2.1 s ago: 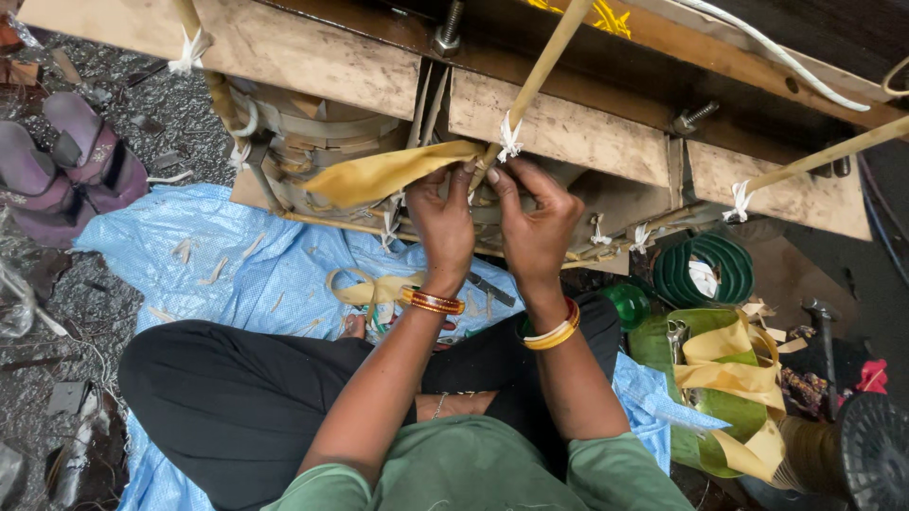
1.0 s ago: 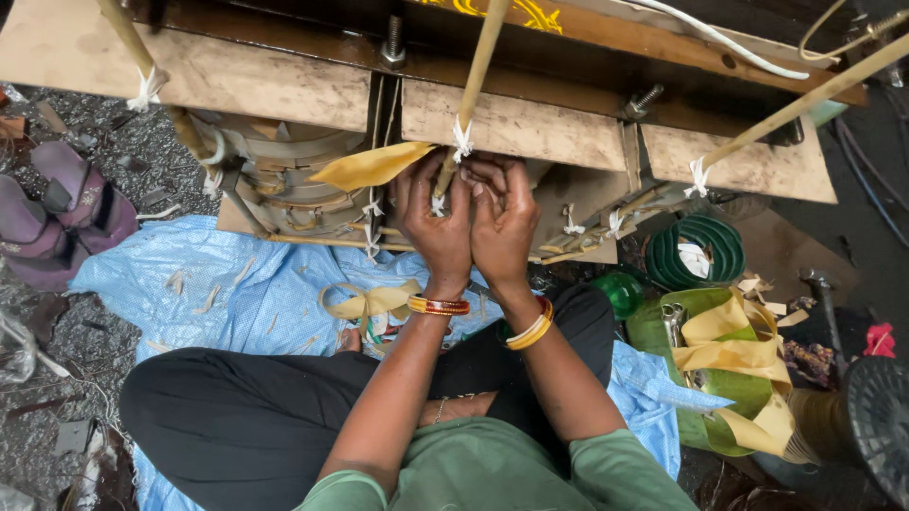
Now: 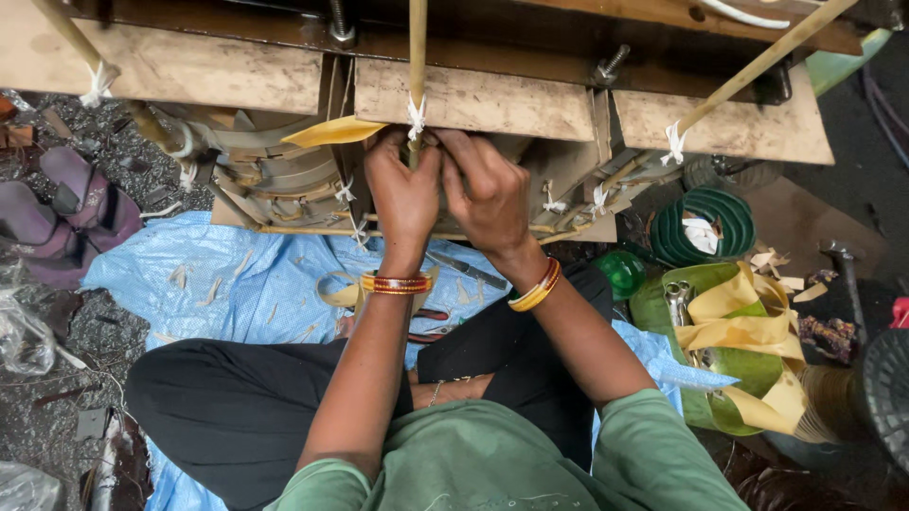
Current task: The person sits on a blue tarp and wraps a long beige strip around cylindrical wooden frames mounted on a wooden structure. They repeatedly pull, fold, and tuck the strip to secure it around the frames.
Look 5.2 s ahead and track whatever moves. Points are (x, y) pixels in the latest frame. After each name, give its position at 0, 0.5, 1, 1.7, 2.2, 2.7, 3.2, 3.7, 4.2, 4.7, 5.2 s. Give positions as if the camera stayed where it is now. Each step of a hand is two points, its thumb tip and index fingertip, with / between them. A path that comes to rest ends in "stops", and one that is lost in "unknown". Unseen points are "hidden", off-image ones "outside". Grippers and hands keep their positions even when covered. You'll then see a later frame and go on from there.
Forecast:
short beige paper strip: (338, 133) (331, 94) (452, 145) (423, 166) (364, 155) (373, 159) (362, 127) (362, 119) (363, 124) (378, 99) (379, 90)
left hand: (431, 148)/(421, 139) (428, 146)/(411, 130) (437, 148)/(413, 123) (438, 167)/(429, 144) (431, 143)/(431, 136) (427, 145)/(422, 129) (426, 141)/(413, 125) (423, 139)/(410, 112) (424, 140)/(402, 117) (436, 135)/(401, 110) (432, 135)/(404, 112)
right hand: (448, 160)/(442, 130) (449, 149)/(451, 136) (457, 159)/(475, 157) (395, 228)/(413, 223) (432, 149)/(448, 135) (430, 136)/(443, 135) (456, 153)/(448, 120) (441, 141)/(442, 118) (445, 144)/(446, 122) (454, 130)/(459, 110) (455, 133)/(464, 123)

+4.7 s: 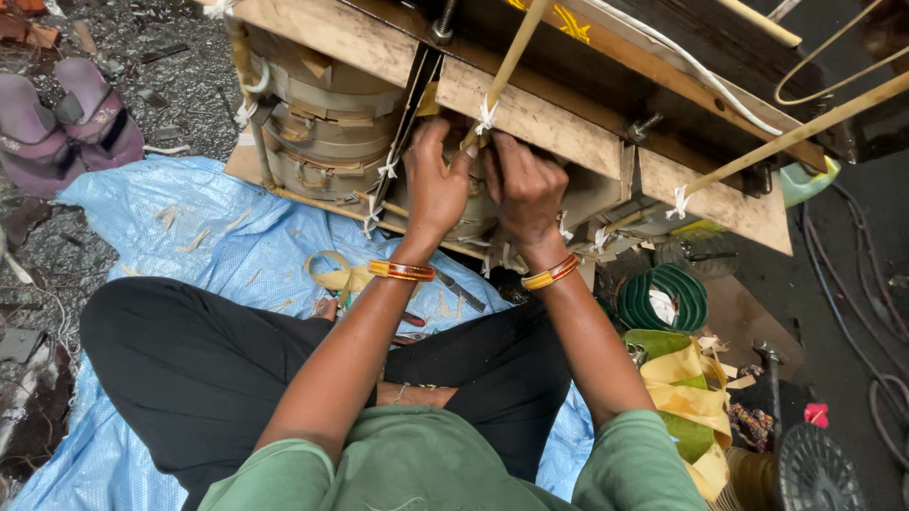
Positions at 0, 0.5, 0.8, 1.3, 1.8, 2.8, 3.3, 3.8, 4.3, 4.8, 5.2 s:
short beige paper strip: (429, 102) (436, 94) (489, 146) (500, 176) (436, 185) (425, 126) (450, 137) (475, 149) (503, 161) (438, 136) (404, 124)
left hand: (467, 150)/(443, 119) (470, 146)/(451, 119) (470, 148)/(461, 132) (478, 156)/(466, 138) (461, 159)/(467, 149) (467, 155)/(456, 138) (460, 136)/(448, 132) (461, 138)/(451, 112) (474, 139)/(462, 132) (422, 173)/(443, 162) (433, 142)/(434, 136)
right hand: (490, 148)/(500, 131) (492, 150)/(503, 143) (489, 162)/(510, 149) (510, 217)/(529, 221) (437, 197)/(451, 198) (481, 154)/(483, 138) (477, 161)/(488, 136) (482, 145)/(497, 128) (510, 180)/(536, 187) (407, 146)/(418, 163) (458, 164)/(472, 130)

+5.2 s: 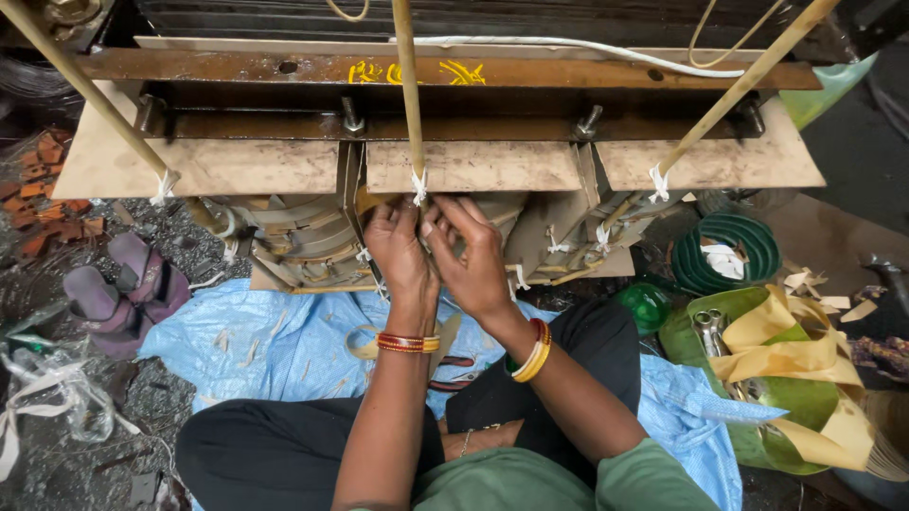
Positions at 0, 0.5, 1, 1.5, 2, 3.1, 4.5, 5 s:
left hand: (411, 199)/(410, 194) (361, 198)/(361, 211) (360, 208)/(322, 198) (412, 196)/(399, 189) (428, 183)/(437, 192) (468, 160)/(479, 151) (430, 191)/(417, 177) (396, 189)/(383, 189)
right hand: (428, 221)/(430, 186) (635, 313)/(644, 285) (632, 341)/(628, 308) (642, 333)/(638, 296) (635, 265)/(634, 244) (491, 215)/(481, 210) (512, 312)/(490, 302) (499, 277)/(488, 263)

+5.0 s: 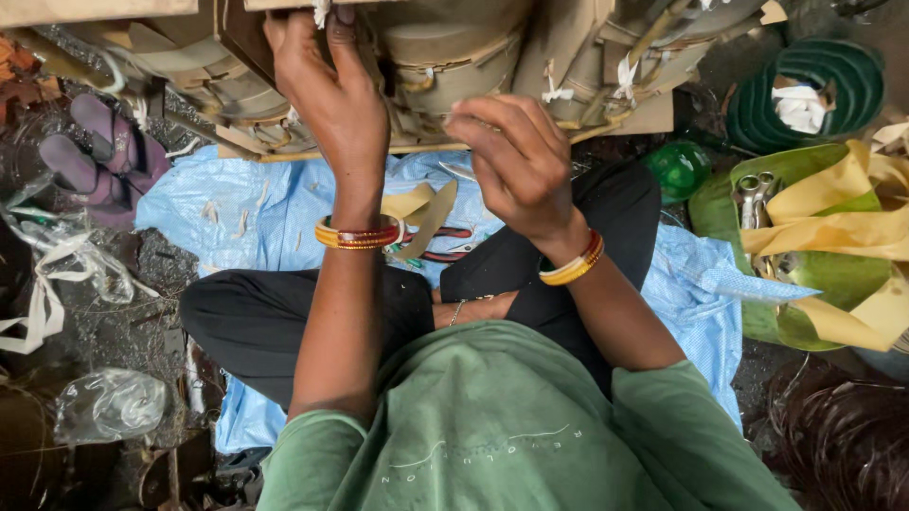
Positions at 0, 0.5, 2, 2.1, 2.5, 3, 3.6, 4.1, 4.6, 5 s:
long curled beige paper strip: (416, 210) (416, 210) (416, 210) (416, 210) (417, 209) (475, 233) (512, 224) (515, 214) (425, 257) (409, 248)
folded beige paper strip: hidden hidden hidden hidden hidden hidden hidden hidden (563, 201) (611, 231)
left hand: (337, 13)/(324, 15) (342, 21)/(349, 35) (317, 183)/(329, 173) (342, 210)/(351, 190) (404, 228)/(418, 220) (444, 235)/(442, 217) (474, 216)/(475, 209) (461, 198)/(458, 198) (414, 172)/(418, 183) (554, 256)/(568, 187)
right hand: (478, 140)/(458, 121) (396, 44)/(410, 34) unknown

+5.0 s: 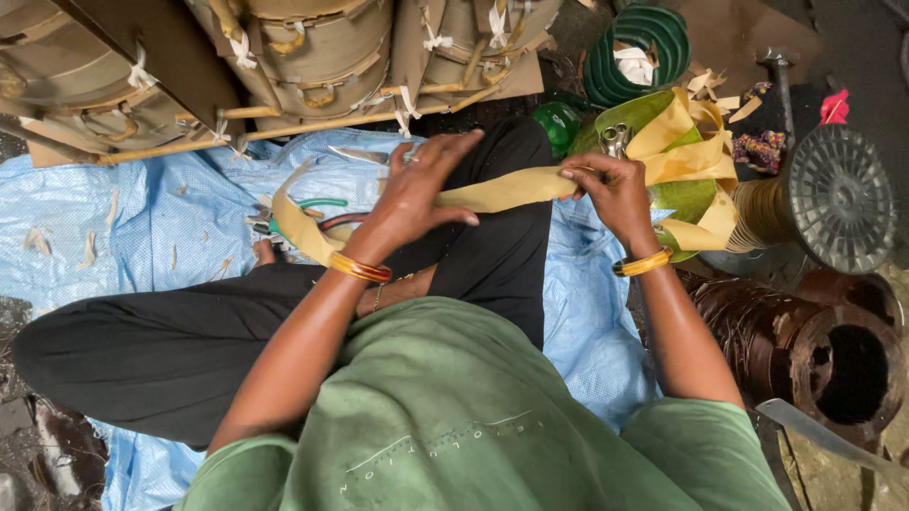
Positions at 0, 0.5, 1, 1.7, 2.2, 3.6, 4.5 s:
folded beige paper strip: (508, 189) (487, 178) (492, 205) (510, 221) (417, 189) (424, 148) (523, 136)
left hand: (462, 220)/(463, 150) (398, 187)/(398, 178) (390, 195)/(403, 192) (446, 209)/(449, 205) (322, 229)/(321, 219) (426, 104)/(429, 82) (492, 41)/outside
right hand: (568, 169)/(564, 167) (598, 175)/(597, 168) (591, 215)/(588, 207) (572, 219)/(575, 213) (590, 153)/(590, 144) (516, 156)/(511, 94) (535, 56)/(540, 61)

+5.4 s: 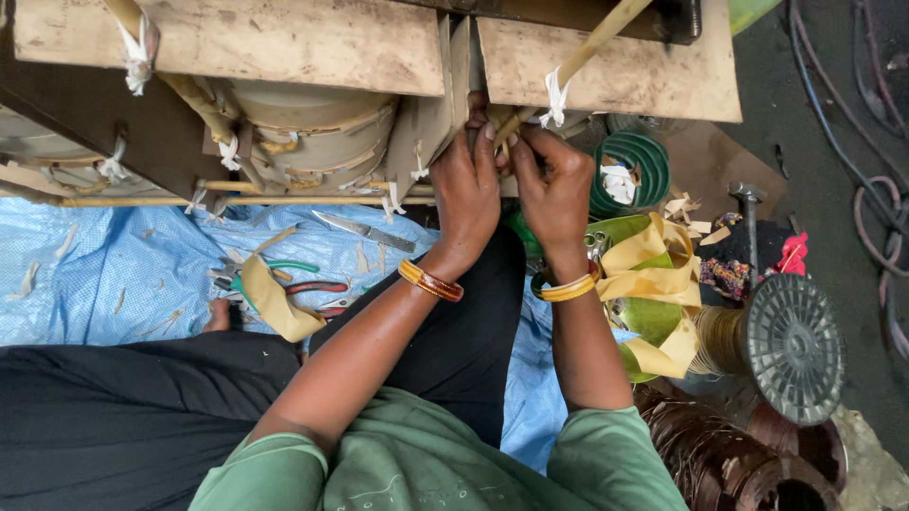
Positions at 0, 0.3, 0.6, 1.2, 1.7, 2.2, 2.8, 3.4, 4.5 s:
folded beige paper strip: (504, 139) (528, 167) (532, 149) (690, 225) (693, 234) (576, 192) (434, 242) (422, 188) (394, 177)
left hand: (487, 132)/(483, 130) (484, 129)/(489, 122) (481, 150)/(485, 142) (499, 151)/(490, 136) (497, 144)/(489, 131) (490, 168)/(473, 148) (487, 135)/(484, 137) (491, 134)/(491, 123) (494, 128)/(489, 117)
right hand: (515, 138)/(509, 136) (507, 180)/(523, 146) (545, 162)/(545, 164) (561, 153)/(563, 152) (561, 187)/(584, 190) (464, 150)/(476, 154) (522, 165)/(512, 133) (522, 153)/(532, 122) (492, 147)/(530, 124)

